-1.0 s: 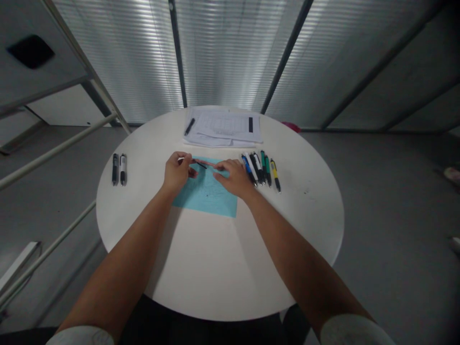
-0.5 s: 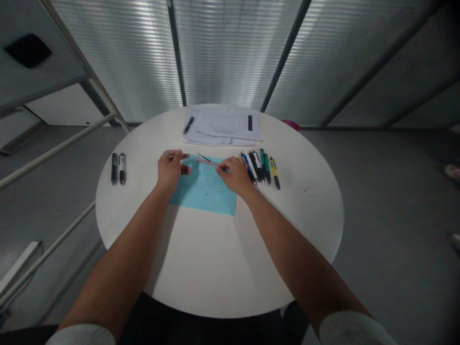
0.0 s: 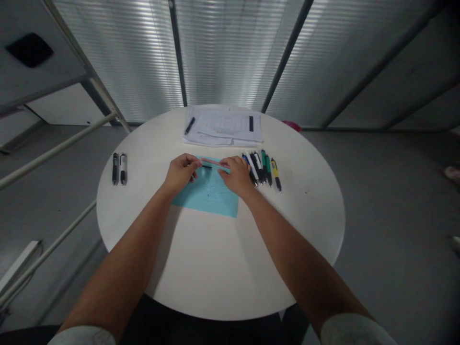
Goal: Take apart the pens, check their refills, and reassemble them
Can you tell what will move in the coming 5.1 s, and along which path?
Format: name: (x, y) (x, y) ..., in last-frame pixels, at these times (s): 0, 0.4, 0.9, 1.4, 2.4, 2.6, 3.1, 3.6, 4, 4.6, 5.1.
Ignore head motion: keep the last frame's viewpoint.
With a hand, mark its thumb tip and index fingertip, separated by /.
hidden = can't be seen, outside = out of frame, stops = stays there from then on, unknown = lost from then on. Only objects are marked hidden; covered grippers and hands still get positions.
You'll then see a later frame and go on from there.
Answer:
pink pen barrel: (216, 163) (217, 164) (216, 164) (217, 164) (217, 164) (217, 164) (218, 164) (219, 165) (218, 166) (217, 167) (222, 156)
thin pen refill: (206, 166) (208, 167) (206, 166) (206, 164) (206, 164) (206, 164) (206, 164) (206, 164) (207, 162) (208, 165) (213, 151)
left hand: (201, 163)/(198, 164) (212, 170)/(207, 170) (206, 168)/(204, 169) (201, 174)/(203, 172) (172, 155)/(173, 152) (173, 156)/(173, 152) (177, 156)/(176, 153) (186, 161)/(189, 160) (190, 164)/(193, 162) (191, 165)/(195, 164) (193, 163)/(198, 160)
right hand: (219, 170)/(219, 166) (213, 172)/(213, 171) (215, 170)/(215, 170) (219, 171)/(216, 166) (236, 158)/(234, 156) (234, 160)/(231, 157) (228, 165)/(222, 161) (223, 168)/(220, 164) (219, 169)/(220, 167) (221, 168)/(222, 166) (227, 163)/(224, 159)

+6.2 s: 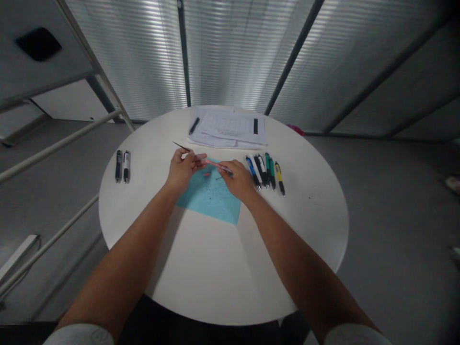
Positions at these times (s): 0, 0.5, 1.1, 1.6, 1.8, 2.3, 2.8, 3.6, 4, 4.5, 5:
pink pen barrel: (218, 166) (219, 165) (229, 158) (227, 160) (225, 161) (224, 161) (224, 162) (223, 162) (223, 164) stops
thin pen refill: (183, 148) (194, 154) (221, 144) hidden hidden hidden hidden hidden hidden hidden hidden
small pen spring: (218, 178) (218, 178) (218, 178) (218, 178) (218, 178) (218, 178) (218, 178) (216, 177) (204, 154) stops
left hand: (197, 150)/(192, 153) (209, 161)/(206, 158) (212, 176)/(215, 170) (209, 175)/(210, 173) (209, 174)/(209, 173) (205, 172)/(206, 172) (204, 172)/(206, 172) (213, 177)/(215, 177) (202, 159)/(200, 158) stops
right hand: (220, 169)/(217, 165) (220, 168)/(218, 165) (228, 160)/(225, 160) (226, 161)/(222, 163) (224, 162)/(221, 165) (223, 163)/(221, 167) (223, 163)/(220, 167) (222, 164)/(220, 166) (222, 166)/(220, 167) (221, 168)/(219, 169) (220, 170)/(218, 170)

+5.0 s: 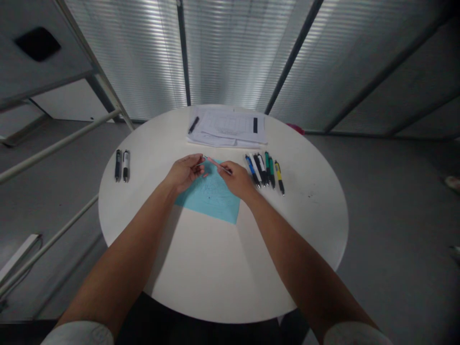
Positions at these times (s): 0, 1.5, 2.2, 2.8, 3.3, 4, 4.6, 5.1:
pink pen tip cone: (204, 175) (204, 175) (204, 175) (201, 163) stops
left hand: (201, 159)/(203, 157) (208, 163)/(206, 161) (207, 177)/(204, 174) (205, 165)/(203, 164) (204, 161)/(203, 160) (207, 163)/(205, 166) (206, 159)/(201, 170) (206, 160)/(204, 164)

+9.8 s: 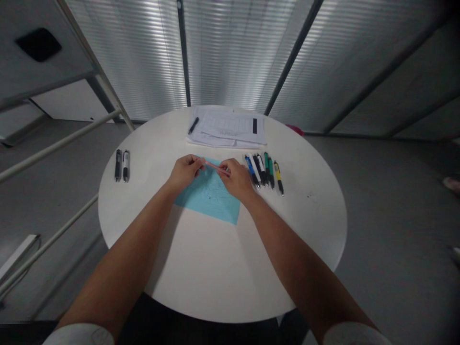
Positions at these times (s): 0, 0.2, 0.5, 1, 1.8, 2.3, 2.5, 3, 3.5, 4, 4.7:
pink pen barrel: (217, 169) (217, 168) (216, 168) (217, 168) (230, 155) (238, 163) (238, 160) (241, 162) (238, 163) (236, 178) (238, 172)
left hand: (206, 159)/(203, 166) (205, 159)/(204, 166) (206, 160)/(204, 164) (204, 159)/(203, 163) (208, 163)/(207, 163) (198, 171)/(201, 168) stops
right hand: (219, 171)/(218, 169) (217, 171)/(218, 171) (217, 169)/(215, 176) (218, 169)/(217, 173) (254, 147)/(230, 151) (259, 149)/(248, 162) (262, 148)/(245, 160) (263, 145)/(248, 161) (239, 149)/(229, 161) (220, 181)/(218, 187) (226, 176)/(226, 183)

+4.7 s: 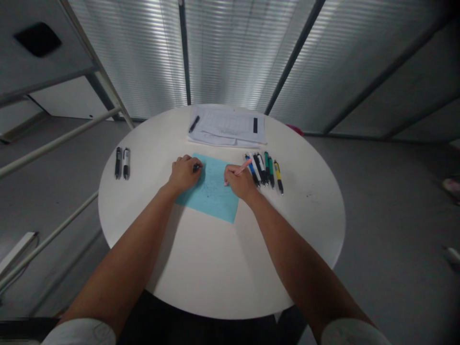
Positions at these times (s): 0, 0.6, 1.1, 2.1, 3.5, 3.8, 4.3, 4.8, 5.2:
pink pen barrel: (239, 171) (247, 164) (240, 170) (247, 164) stops
left hand: (199, 169)/(201, 166) (198, 169)/(201, 166) (199, 169)/(201, 167) (199, 169)/(201, 166) (185, 159)/(187, 154) (163, 160)/(150, 151) (159, 158)/(152, 155) (154, 163)/(152, 157) (151, 162)/(145, 155)
right hand: (227, 174)/(227, 182) (238, 164)/(236, 154) (232, 163)/(237, 149) (246, 168)/(243, 161) (229, 172)/(223, 177) stops

